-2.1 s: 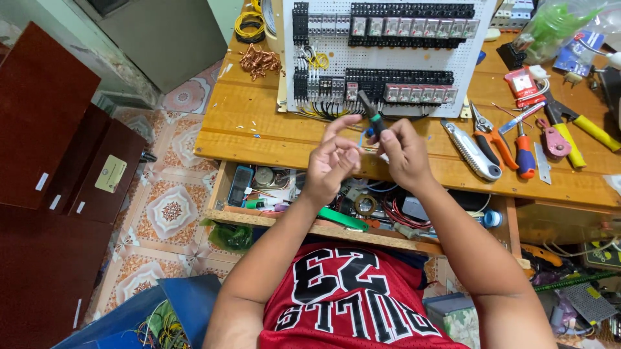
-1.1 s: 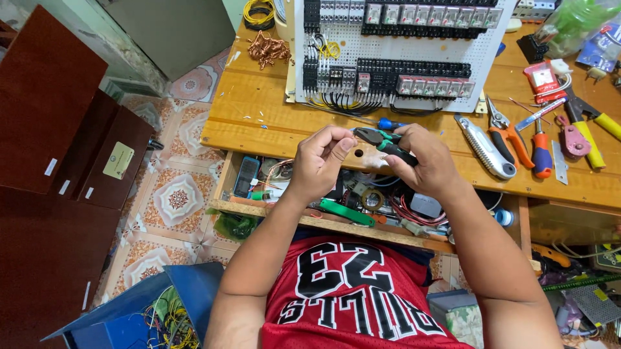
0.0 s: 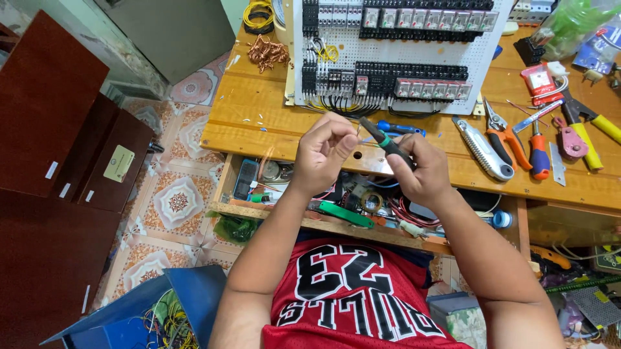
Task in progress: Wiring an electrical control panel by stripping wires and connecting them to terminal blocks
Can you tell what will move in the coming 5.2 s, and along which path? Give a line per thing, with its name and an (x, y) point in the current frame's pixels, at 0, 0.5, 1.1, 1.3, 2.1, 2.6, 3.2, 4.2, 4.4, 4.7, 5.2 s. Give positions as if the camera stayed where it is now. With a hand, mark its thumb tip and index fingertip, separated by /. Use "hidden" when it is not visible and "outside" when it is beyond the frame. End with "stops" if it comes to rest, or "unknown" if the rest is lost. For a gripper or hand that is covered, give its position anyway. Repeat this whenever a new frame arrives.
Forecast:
green and black pliers: (384, 142) (386, 137) (386, 138) (385, 142) (400, 123) (379, 138) (383, 133) (377, 136) (374, 137) (430, 90) (387, 108)
blue wire with exposed copper core: (359, 134) (383, 112) (384, 121) (358, 121) (396, 158) (357, 120) (359, 113) (356, 121) (354, 124) (408, 186) (338, 142)
left hand: (355, 135)/(358, 137) (355, 131)/(359, 122) (351, 123)/(365, 139) (352, 123)/(366, 139) (352, 135)/(365, 144) (339, 157)/(371, 127) (357, 125)/(343, 150) (364, 144)/(349, 163) (367, 145)/(348, 163) (417, 217)/(393, 223) (319, 168)/(299, 180)
right hand: (390, 156)/(403, 162) (388, 153)/(404, 155) (388, 155)/(405, 152) (389, 156)/(402, 159) (407, 136)/(411, 149) (386, 152)/(392, 160) (388, 144)/(395, 156) (383, 148)/(391, 159) (381, 148)/(387, 161) (429, 103)/(431, 113) (394, 121)/(400, 134)

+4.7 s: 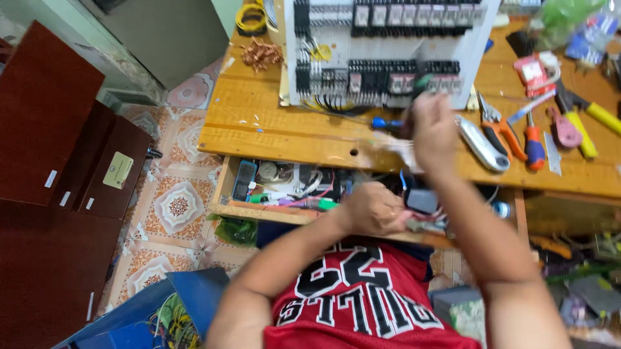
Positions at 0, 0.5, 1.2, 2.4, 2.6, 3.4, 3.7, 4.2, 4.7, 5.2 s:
green and black pliers: (420, 85) (378, 105) (277, 127) (326, 137) (326, 137) (326, 137) (325, 139) (360, 111) (354, 130) (345, 134)
blue wire with exposed copper core: (403, 181) (330, 141) (231, 149) (335, 150) (348, 163) (347, 139) (325, 140) (297, 118) (320, 107) (313, 110)
left hand: (412, 212)/(389, 219) (312, 167)/(294, 180) (203, 152)/(211, 154) (323, 149)/(332, 139) (334, 158)/(344, 156) (307, 151)/(309, 144) (280, 154)/(283, 148) (254, 146)/(256, 141) (309, 130)/(306, 130) (320, 128)/(319, 125)
right hand: (420, 98)/(423, 108) (387, 118)/(393, 131) (290, 140)/(302, 127) (346, 157)/(339, 148) (357, 165)/(350, 164) (355, 139)/(356, 136) (336, 162)/(347, 143) (381, 130)/(372, 143) (365, 143)/(368, 153) (353, 149)/(369, 150)

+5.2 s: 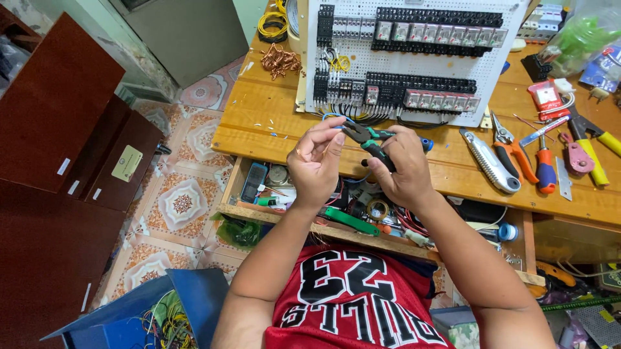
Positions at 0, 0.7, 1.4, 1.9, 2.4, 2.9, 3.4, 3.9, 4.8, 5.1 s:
green and black pliers: (369, 141) (367, 146) (362, 146) (381, 111) (293, 127) (310, 125) (354, 144) (366, 144) stops
blue wire with exposed copper core: (335, 116) (339, 118) (343, 121) (352, 117) (284, 154) (283, 137) (327, 150) (353, 174) (362, 169) (356, 163)
left hand: (341, 134)/(340, 131) (340, 151)/(349, 158) (358, 163)/(359, 170) (295, 176)/(316, 188) (198, 159)/(220, 165) (244, 140)/(237, 135) (298, 148)/(278, 124) (357, 152)/(336, 128) (357, 161)/(348, 144) (357, 154)/(339, 138)
right hand: (370, 157)/(385, 159) (368, 157)/(375, 165) (363, 158)/(370, 169) (388, 127)/(400, 139) (300, 136)/(312, 131) (317, 139)/(330, 132) (355, 161)/(367, 155) (362, 169)/(350, 173) (361, 164)/(368, 158) (352, 173)/(355, 159)

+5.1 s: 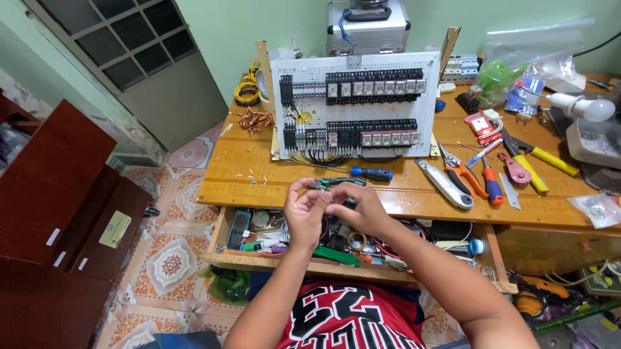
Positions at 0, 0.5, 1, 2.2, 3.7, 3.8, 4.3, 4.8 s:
green and black pliers: (336, 183) (336, 183) (336, 183) (323, 187) (333, 189) (330, 195) (336, 214) (338, 190)
blue wire with exposed copper core: (328, 201) (333, 202) (343, 194) (301, 191) (314, 201) (314, 205) (317, 196) (336, 205)
left hand: (328, 192)/(311, 180) (337, 198)/(324, 185) (339, 203)/(336, 201) (296, 185)/(304, 184) (312, 183)/(317, 184) (310, 185)/(316, 189) (312, 204)/(316, 209) (316, 191)/(320, 186)
right hand: (324, 209)/(326, 197) (335, 198)/(331, 201) (347, 186)/(343, 190) (333, 200)/(343, 182) (346, 199)/(347, 199) (342, 200)/(344, 213) (355, 202)/(359, 227) (355, 199)/(358, 205)

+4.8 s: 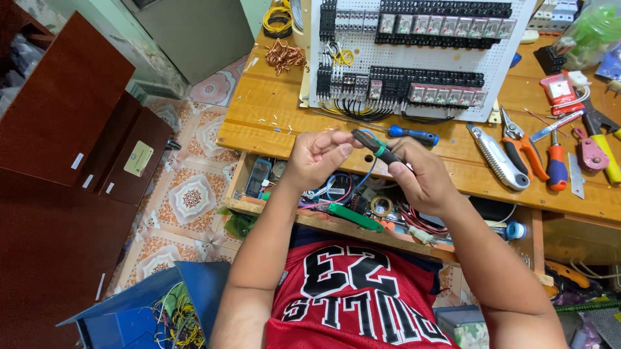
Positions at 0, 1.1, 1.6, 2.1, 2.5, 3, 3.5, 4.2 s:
green and black pliers: (379, 150) (375, 171) (368, 151) (410, 65) (305, 117) (310, 127) (341, 128) (359, 144)
blue wire with exposed copper core: (370, 167) (353, 172) (349, 135) (339, 177) (298, 170) (287, 164) (277, 152) (338, 177)
left hand: (350, 148)/(356, 142) (349, 161)/(356, 162) (347, 146)/(353, 142) (336, 173)/(343, 173) (287, 167)/(291, 160) (274, 153)/(273, 160) (259, 144)/(266, 144) (336, 168)/(342, 169)
right hand: (394, 162)/(395, 169) (394, 164)/(390, 192) (393, 150)/(384, 178) (432, 73)/(410, 104) (306, 131)/(325, 132) (309, 142)/(326, 130) (343, 144)/(357, 137) (363, 162)/(353, 149)

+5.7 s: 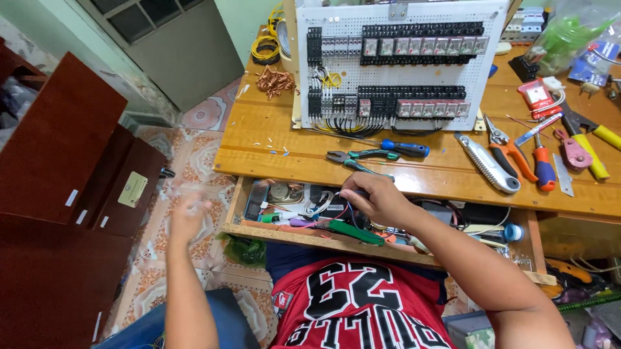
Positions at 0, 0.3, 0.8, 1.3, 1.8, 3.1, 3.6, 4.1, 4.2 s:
blue wire with exposed copper core: (340, 197) (337, 194) (347, 194) (345, 184) (353, 201) (311, 206) (318, 218) stops
left hand: (213, 204)/(204, 201) (243, 174)/(240, 169) (342, 194)/(341, 187) (335, 176)/(335, 174) (350, 195)/(351, 194) (305, 177)/(305, 171) (323, 158)/(322, 158) (325, 158)/(324, 159) (328, 159)/(326, 160)
right hand: (343, 193)/(344, 193) (342, 190)/(342, 191) (351, 189)/(351, 188) (350, 187)/(347, 188) (350, 195)/(353, 189) (360, 170)/(370, 160) (373, 170)/(375, 174) (366, 176)/(373, 176) (365, 177)/(372, 176)

